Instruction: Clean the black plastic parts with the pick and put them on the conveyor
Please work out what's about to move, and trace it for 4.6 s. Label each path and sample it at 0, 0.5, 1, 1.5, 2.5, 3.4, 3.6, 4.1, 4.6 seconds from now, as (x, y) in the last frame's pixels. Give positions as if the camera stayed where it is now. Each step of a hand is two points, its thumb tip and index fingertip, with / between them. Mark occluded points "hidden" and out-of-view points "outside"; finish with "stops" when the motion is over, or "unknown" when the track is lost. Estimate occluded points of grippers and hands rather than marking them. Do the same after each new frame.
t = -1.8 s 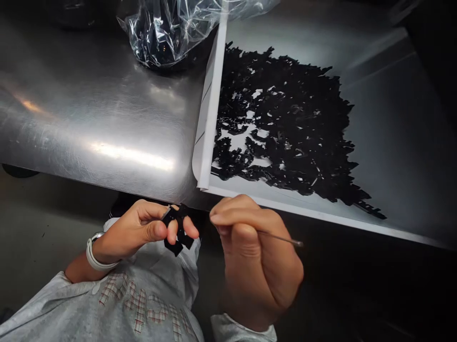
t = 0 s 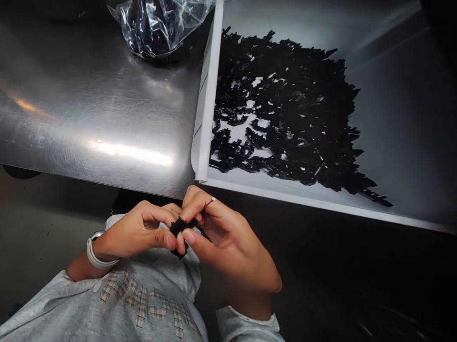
thin metal pick: (204, 208) (207, 212) (206, 209) (209, 210) (210, 214) (215, 213) (216, 209) (211, 207) (212, 211)
left hand: (184, 247)/(175, 258) (186, 246)/(181, 259) (193, 249)/(187, 251) (190, 249)/(183, 256) (177, 239)/(179, 264) (170, 229)/(163, 257) (172, 225)/(165, 248) (169, 223)/(161, 247) (172, 230)/(166, 252)
right hand: (174, 230)/(185, 235) (173, 231)/(187, 234) (168, 232)/(186, 233) (177, 227)/(184, 230) (202, 218)/(182, 222) (198, 214)/(195, 229) (192, 213)/(200, 226) (189, 208)/(200, 224) (189, 220)/(195, 221)

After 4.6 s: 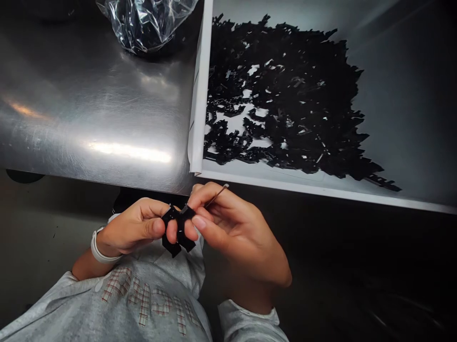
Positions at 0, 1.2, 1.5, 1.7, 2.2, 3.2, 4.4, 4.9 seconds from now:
thin metal pick: (207, 202) (209, 202) (205, 197) (203, 197) (205, 200) (229, 213) (216, 218) (218, 222)
pair of curved black plastic parts: (179, 228) (176, 219) (175, 216) (176, 216) (179, 221) (173, 229) (170, 215) (176, 249)
left hand: (166, 223)/(163, 247) (160, 210)/(161, 233) (161, 207)/(166, 229) (164, 213)/(169, 234) (168, 224)/(178, 244) (158, 233)/(162, 257) (150, 221)/(165, 237) (144, 262)/(182, 283)
right hand: (183, 212)/(191, 214) (194, 204)/(189, 205) (185, 200)/(190, 206) (184, 201)/(190, 209) (188, 202)/(187, 210) (214, 206)/(186, 201) (181, 221)/(194, 212) unknown

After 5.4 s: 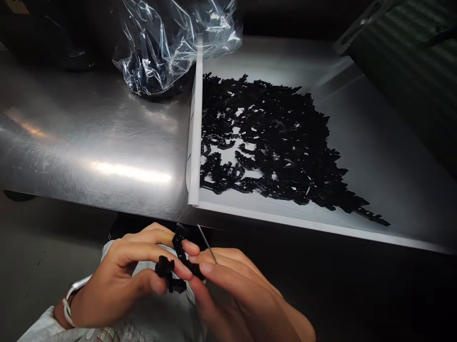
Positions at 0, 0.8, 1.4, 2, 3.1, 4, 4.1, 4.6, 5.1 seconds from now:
thin metal pick: (216, 263) (222, 262) (215, 258) (213, 255) (211, 253) hidden hidden (190, 260) (246, 245)
pair of curved black plastic parts: (177, 263) (171, 241) (171, 239) (168, 234) (164, 229) (151, 239) (149, 239) (142, 220) (122, 215)
left hand: (169, 292)/(194, 279) (144, 226)/(176, 248) (147, 233)/(186, 237) (144, 222)/(183, 232) (147, 218)/(171, 229) (146, 250)/(147, 267) (145, 246)/(143, 266) (135, 218)/(141, 234) (118, 208)/(119, 211)
right hand: (190, 276)/(188, 271) (193, 248)/(187, 247) (190, 239)/(186, 239) (182, 239)/(181, 244) (183, 245)/(188, 242) unknown

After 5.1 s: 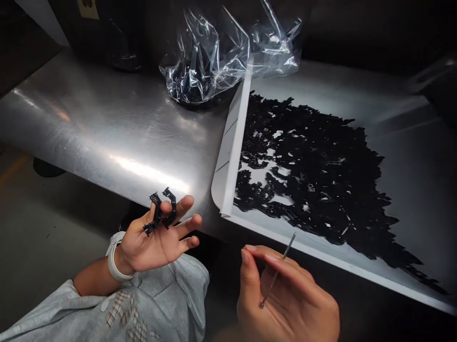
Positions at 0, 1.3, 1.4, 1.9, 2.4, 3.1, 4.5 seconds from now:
thin metal pick: (278, 270) (249, 280) (261, 280) (267, 287) (271, 293) (283, 325) (257, 288)
pair of curved black plastic parts: (161, 211) (175, 145) (223, 40) hidden hidden hidden hidden
left hand: (157, 203)/(160, 206) (183, 134)/(202, 146) (246, 12)/(239, 54) outside (285, 190)/(292, 183) unknown
right hand: (235, 246)/(263, 253) (239, 281)/(209, 266) (250, 280)/(217, 257) unknown

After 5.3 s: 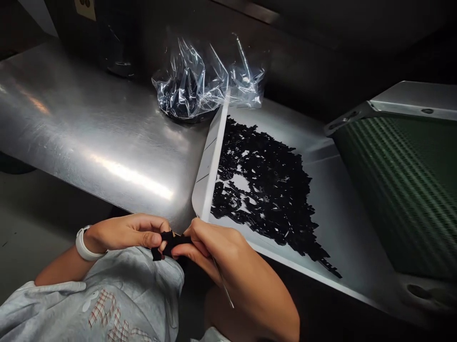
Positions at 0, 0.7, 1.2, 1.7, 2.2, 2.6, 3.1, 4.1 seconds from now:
thin metal pick: (220, 276) (208, 268) (294, 296) (282, 314) (273, 303) (259, 299) (247, 295) (248, 298)
pair of curved black plastic parts: (169, 243) (170, 250) (181, 250) (192, 263) (193, 260) (195, 258) (190, 258) (186, 261)
left hand: (163, 241)/(162, 250) (159, 250)/(147, 254) (174, 248)/(161, 258) (191, 276)/(172, 278) (196, 281)/(174, 278) (198, 285)/(178, 278) (190, 287)/(178, 280) (189, 288)/(172, 281)
right hand: (171, 241)/(204, 261) (197, 246)/(200, 254) (249, 265)/(228, 256) (220, 269)/(216, 266) (220, 263)/(214, 261) (216, 254)/(215, 256) (204, 245)/(202, 253) (209, 255)/(202, 257)

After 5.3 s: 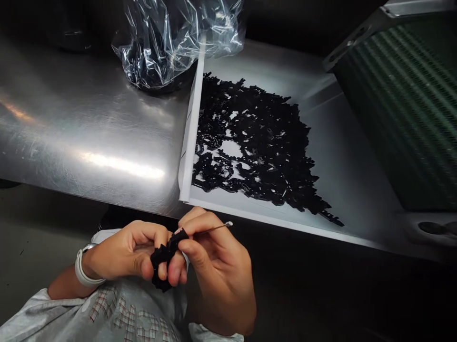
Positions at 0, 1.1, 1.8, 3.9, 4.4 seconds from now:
thin metal pick: (204, 231) (229, 258) (225, 241) hidden hidden
pair of curved black plastic parts: (167, 258) (172, 245) (170, 252) (179, 245) (180, 240)
left hand: (153, 273)/(144, 267) (161, 251)/(155, 260) (159, 252)/(147, 258) (177, 255)/(166, 260) (186, 265)/(165, 256)
right hand: (183, 239)/(180, 238) (190, 231)/(187, 234) (208, 243)/(189, 224) unknown

